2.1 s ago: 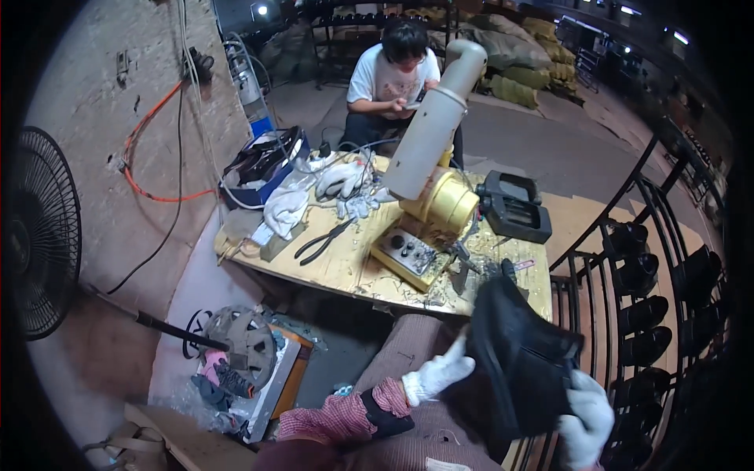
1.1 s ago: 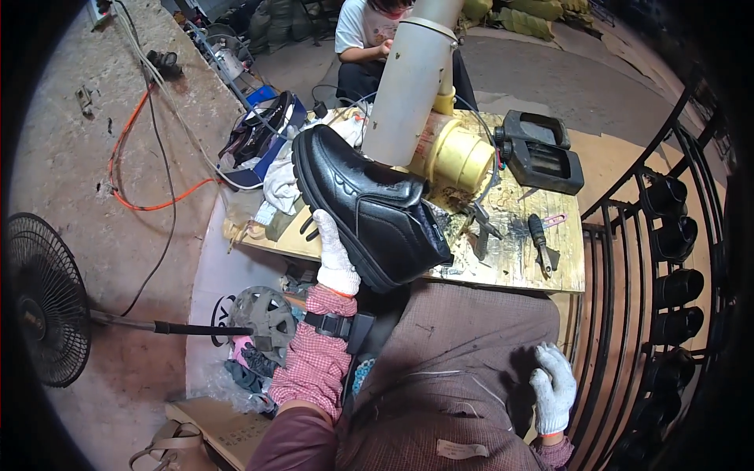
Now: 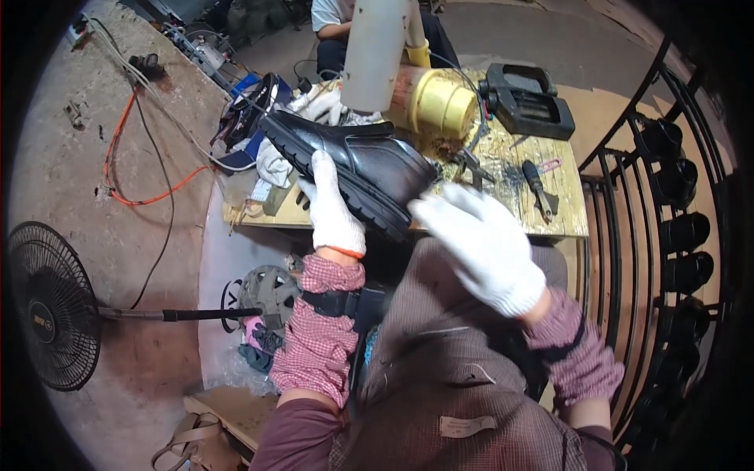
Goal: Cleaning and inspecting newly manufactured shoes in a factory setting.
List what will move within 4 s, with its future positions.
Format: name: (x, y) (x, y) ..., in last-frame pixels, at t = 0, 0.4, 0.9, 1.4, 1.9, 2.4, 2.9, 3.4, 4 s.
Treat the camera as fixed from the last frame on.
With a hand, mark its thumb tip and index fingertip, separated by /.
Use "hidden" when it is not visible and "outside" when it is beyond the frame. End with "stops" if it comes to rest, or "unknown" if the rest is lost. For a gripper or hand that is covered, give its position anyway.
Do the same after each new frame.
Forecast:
black leather ankle boot: (351, 172) (321, 183) (373, 221) (349, 194) (372, 263) (364, 260) (324, 191) (421, 272) (557, 355)
left hand: (312, 158)/(311, 169) (280, 178)/(286, 184) (347, 220)/(381, 206) (335, 192)/(359, 174) (392, 262)/(408, 256) (377, 240)/(412, 224) (277, 230)/(304, 186) (374, 267)/(422, 261) (498, 301)/(507, 307)
right hand: (443, 246)/(418, 210) (489, 341)/(486, 337) (514, 337)/(514, 314) (521, 345)/(523, 324) (514, 333)/(512, 310) (500, 353)/(500, 333) (512, 351)/(513, 329) (489, 362)/(490, 308) (552, 402)/(582, 384)

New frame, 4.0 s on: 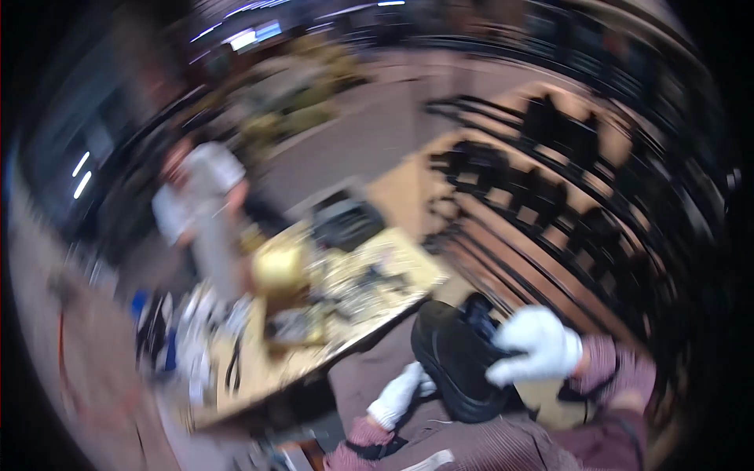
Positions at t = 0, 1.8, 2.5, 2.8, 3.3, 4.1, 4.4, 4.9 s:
black leather ankle boot: hidden (402, 341) (273, 350) (265, 349) (266, 352) (279, 369) (227, 341) (232, 332)
left hand: (415, 365)/(431, 364) (382, 381)/(388, 360) (231, 364)/(252, 341) (236, 358)/(257, 338) (251, 347)/(270, 331) (241, 381)/(261, 358) (212, 340)/(204, 356) (209, 323)/(205, 342)
right hand: (490, 385)/(507, 357) (480, 377)/(477, 352) (455, 375)/(449, 353) (450, 372)/(441, 350) (447, 379)/(438, 358) (447, 385)/(438, 365) (448, 381)/(439, 364) (410, 373)/(391, 352)

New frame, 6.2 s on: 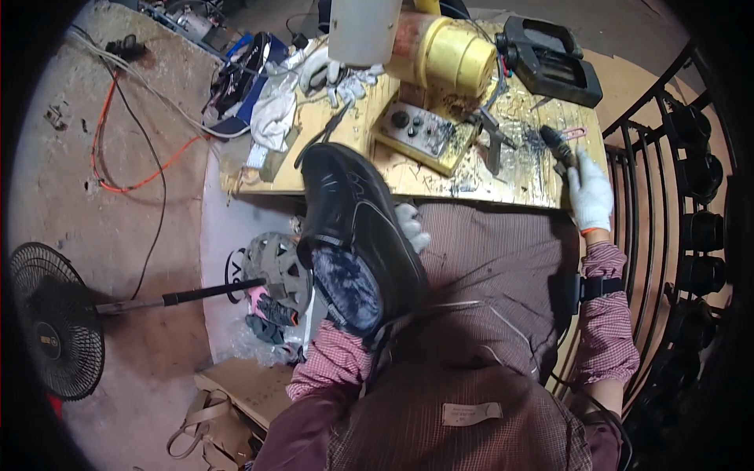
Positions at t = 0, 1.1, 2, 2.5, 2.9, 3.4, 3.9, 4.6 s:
black leather ankle boot: (359, 241) (409, 270) (367, 256) (410, 204) (464, 237) (589, 317) (568, 324) (581, 316)
small dark hand brush: (562, 153) (471, 248) (544, 171) (547, 160) stops
left hand: (367, 224)/(393, 206) (409, 246)/(444, 239) (390, 233)/(424, 234) (359, 215)/(395, 199) (408, 222)/(450, 202) (554, 311)/(582, 292) (529, 346)/(576, 297) (560, 306)/(574, 286)
right hand: (569, 171)/(578, 147) (492, 295)/(503, 254) (553, 226)/(565, 190) (559, 271)/(573, 237) (496, 359)/(497, 319) (550, 406)/(568, 387) (525, 389)/(543, 363) (532, 391)/(548, 374)

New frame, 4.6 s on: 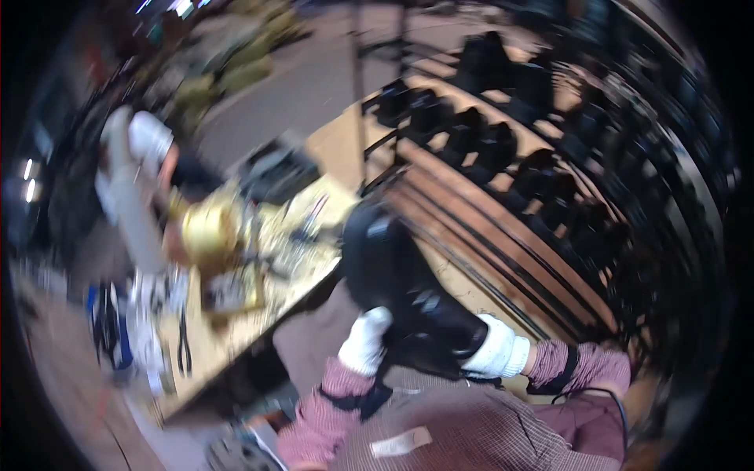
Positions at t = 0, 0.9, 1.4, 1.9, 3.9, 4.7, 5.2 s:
black leather ankle boot: (406, 294) (670, 230) hidden hidden hidden hidden hidden
black leather ankle boot: hidden outside outside outside (180, 336) (187, 325) (185, 350)
left hand: (370, 308)/(388, 288) (315, 297)/(343, 285) (320, 302)/(338, 293) (316, 306)/(329, 300) (152, 351)/(167, 335) (157, 322)/(160, 343) (154, 365)/(160, 358)
right hand: (451, 361)/(445, 342) (668, 205)/(681, 194) (617, 156)/(621, 117) outside (384, 319)/(368, 294) (269, 316)/(232, 300) (370, 351)/(364, 350)

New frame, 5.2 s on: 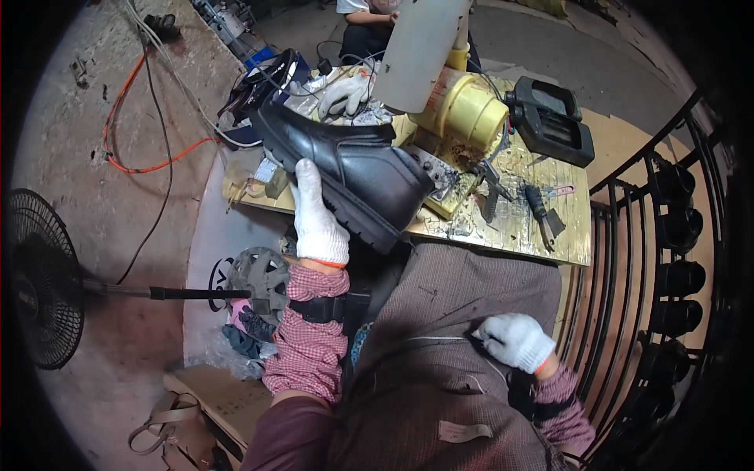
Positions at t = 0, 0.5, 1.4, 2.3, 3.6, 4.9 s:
black leather ankle boot: (348, 174) (382, 226) (371, 185) (398, 281) (414, 220) hidden
small dark hand brush: (538, 213) (538, 213) (538, 213) (453, 284) (534, 206) (534, 206)
left hand: (303, 165)/(310, 156) (368, 212)/(398, 202) (361, 175)/(376, 163) (413, 262)/(439, 275) (370, 230)/(393, 227) (496, 258)/(508, 255)
right hand: (485, 341)/(482, 335) (496, 336)/(500, 307) (515, 284)/(520, 252) (480, 309)/(483, 272) (539, 311)/(562, 276) unknown

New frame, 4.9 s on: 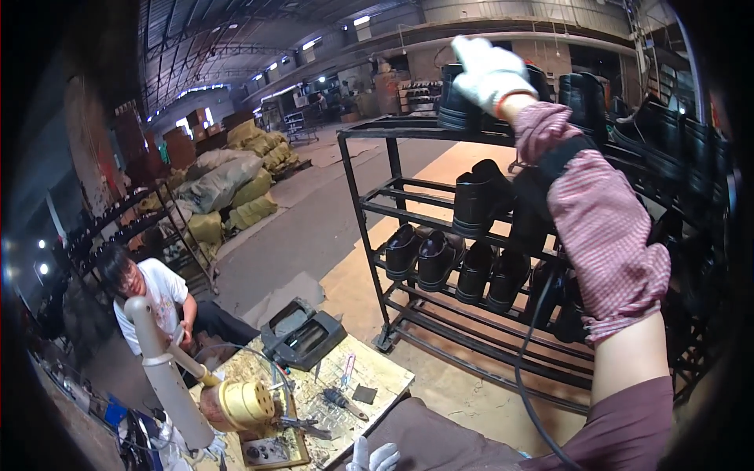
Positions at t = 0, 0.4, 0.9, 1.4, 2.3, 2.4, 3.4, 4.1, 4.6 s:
black leather ankle boot: (533, 87) (527, 85) outside (257, 465) outside outside (233, 466) outside outside
left hand: (343, 456)/(362, 438) (357, 467)/(372, 438) outside outside/(243, 456) outside/(258, 468) outside outside outside (261, 470)/(254, 457)
right hand: (464, 74)/(463, 43) (500, 155)/(514, 134) outside/(385, 470) (437, 459)/(417, 443) (431, 466)/(409, 452) (431, 466)/(409, 452) outside/(267, 470) (429, 465)/(414, 462) (432, 463)/(411, 457)

